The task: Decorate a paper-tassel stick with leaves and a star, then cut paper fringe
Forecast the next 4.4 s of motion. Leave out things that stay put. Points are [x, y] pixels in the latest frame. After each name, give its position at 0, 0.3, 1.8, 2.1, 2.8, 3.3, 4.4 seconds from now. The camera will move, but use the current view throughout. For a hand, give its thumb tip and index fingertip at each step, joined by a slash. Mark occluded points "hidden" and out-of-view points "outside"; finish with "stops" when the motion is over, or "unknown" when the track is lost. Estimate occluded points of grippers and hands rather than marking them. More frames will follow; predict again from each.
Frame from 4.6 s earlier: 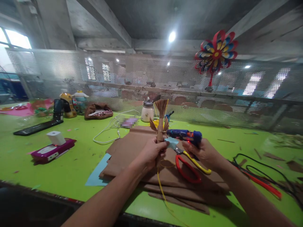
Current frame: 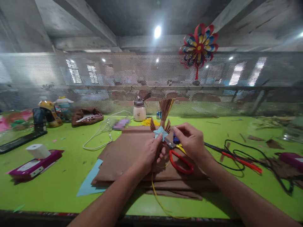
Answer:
brown paper-tassel stick with leaves: [162, 127] [164, 127] [155, 125] [149, 123] [145, 124] [145, 124] [149, 124]
blue hot glue gun: [177, 137] [177, 137] [179, 137] [179, 137] [180, 137] [181, 127] [175, 129]
light blue paper star: [160, 133] [162, 134] [155, 128] [149, 124] hidden hidden hidden
left hand: [163, 135]/[167, 146] [165, 135]/[169, 146] [156, 143]/[161, 138] [155, 136]/[155, 133] [154, 134]/[151, 135] [147, 132]/[150, 135] [151, 133]/[154, 137]
right hand: [174, 130]/[173, 133] [177, 134]/[170, 126] [183, 131]/[183, 134] unknown

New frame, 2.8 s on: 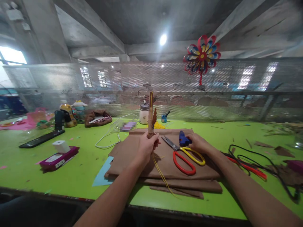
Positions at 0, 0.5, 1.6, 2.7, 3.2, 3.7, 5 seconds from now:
brown paper-tassel stick with leaves: [151, 125] [151, 126] [154, 126] [154, 126] [155, 126] [153, 126] [161, 125]
blue hot glue gun: [184, 139] [184, 129] [178, 130] [178, 130] [178, 130] [177, 131] [181, 138]
left hand: [159, 135]/[157, 136] [153, 133]/[156, 136] [157, 133]/[159, 138] [157, 133]/[159, 138] [157, 134]/[159, 138] [156, 134]/[158, 138] [161, 136]/[163, 141]
right hand: [189, 144]/[185, 140] [186, 136]/[180, 140] [181, 136]/[178, 143] [180, 137]/[179, 146] [179, 136]/[180, 147] [179, 138]/[178, 146] [181, 129]/[179, 126]

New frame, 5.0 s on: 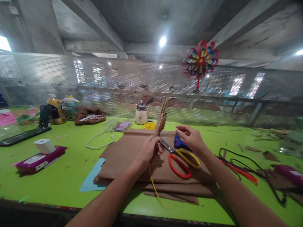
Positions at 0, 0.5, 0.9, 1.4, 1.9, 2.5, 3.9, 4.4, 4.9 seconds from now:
brown paper-tassel stick with leaves: [159, 127] [165, 132] [163, 130] stops
left hand: [158, 138]/[160, 143] [164, 143]/[164, 148] [162, 141]/[162, 147] [160, 139]/[162, 146] [159, 139]/[162, 146] [159, 139]/[163, 145] [159, 139]/[161, 146] [159, 137]/[162, 148] [165, 141]/[162, 142]
right hand: [178, 131]/[177, 129] [176, 135]/[177, 132] [171, 139]/[171, 141] [168, 144]/[165, 138] [165, 148]/[162, 138] [163, 150]/[161, 137] [163, 150]/[161, 138] [165, 147]/[166, 134] [170, 139]/[169, 143]

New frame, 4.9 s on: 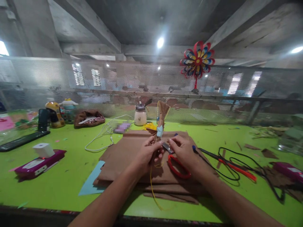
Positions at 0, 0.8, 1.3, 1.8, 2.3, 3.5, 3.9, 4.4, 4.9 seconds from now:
brown paper-tassel stick with leaves: [160, 129] [163, 129] [159, 131] [157, 128] [152, 125] [157, 127] stops
blue hot glue gun: [178, 137] [178, 137] [180, 141] [179, 142] [193, 123] [181, 131] stops
light blue paper star: [160, 131] [162, 130] [157, 130] [155, 128] [149, 127] [155, 128] stops
left hand: [163, 142]/[161, 143] [164, 139]/[164, 143] [157, 137]/[162, 140] [157, 136]/[158, 139] [152, 135]/[153, 138] [157, 137]/[158, 141] stops
right hand: [169, 140]/[168, 144] [177, 133]/[175, 135] [182, 142]/[183, 146] [184, 148]/[180, 143] [191, 127]/[186, 127] [181, 137]/[180, 145] stops

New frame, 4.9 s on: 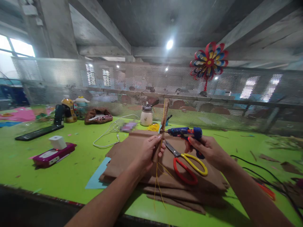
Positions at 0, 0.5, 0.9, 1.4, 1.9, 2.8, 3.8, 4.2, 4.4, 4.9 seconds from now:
brown paper-tassel stick with leaves: [163, 127] [162, 129] [165, 128] [175, 134] [179, 137] [178, 138] [172, 138] [170, 136] [169, 135] [171, 133]
blue hot glue gun: [189, 134] [189, 138] [184, 140] [181, 141] stops
light blue paper star: [160, 128] [159, 129] [162, 129] [171, 137] [176, 139] [175, 140] [170, 140] [169, 138] [168, 136] [169, 135]
left hand: [163, 137]/[164, 141] [161, 136]/[164, 139] [164, 138]/[166, 142] [172, 145]/[173, 151] [176, 148]/[175, 154] [176, 149]/[174, 154] [172, 149]/[171, 153] [171, 145]/[170, 151] [166, 141]/[170, 149] [169, 141]/[170, 147]
right hand: [189, 140]/[189, 150] [190, 143]/[188, 140] [190, 147]/[184, 140] [187, 132]/[183, 132] [184, 134]/[184, 133] [182, 136]/[182, 137] [176, 146]/[173, 146] [175, 149]/[169, 147] [175, 148]/[169, 144] [178, 147]/[171, 140]

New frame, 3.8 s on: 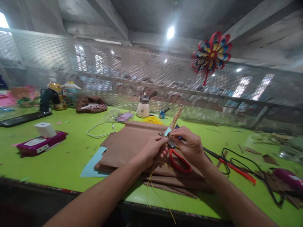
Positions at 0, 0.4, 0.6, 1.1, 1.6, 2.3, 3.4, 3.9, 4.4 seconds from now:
brown paper-tassel stick with leaves: [170, 130] [167, 128] [167, 126] [169, 124] [169, 125] [170, 124] [168, 124] [165, 122] [164, 120]
light blue paper star: [168, 132] [166, 129] [165, 127] [167, 126] [167, 126] [168, 126] [166, 125] [164, 123] [163, 122]
left hand: [169, 140]/[168, 144] [168, 137]/[167, 142] [163, 132]/[167, 140] [167, 133]/[167, 138] [168, 133]/[166, 139] [168, 134]/[167, 139] [167, 133]/[166, 138] [165, 131]/[164, 134] [166, 130]/[161, 132]
right hand: [173, 138]/[170, 137] [172, 140]/[167, 138] [172, 139]/[166, 136] [176, 138]/[169, 131] [173, 140]/[168, 132] [173, 141]/[168, 132] [173, 140]/[170, 129] [181, 135]/[178, 127] [186, 130]/[185, 123]

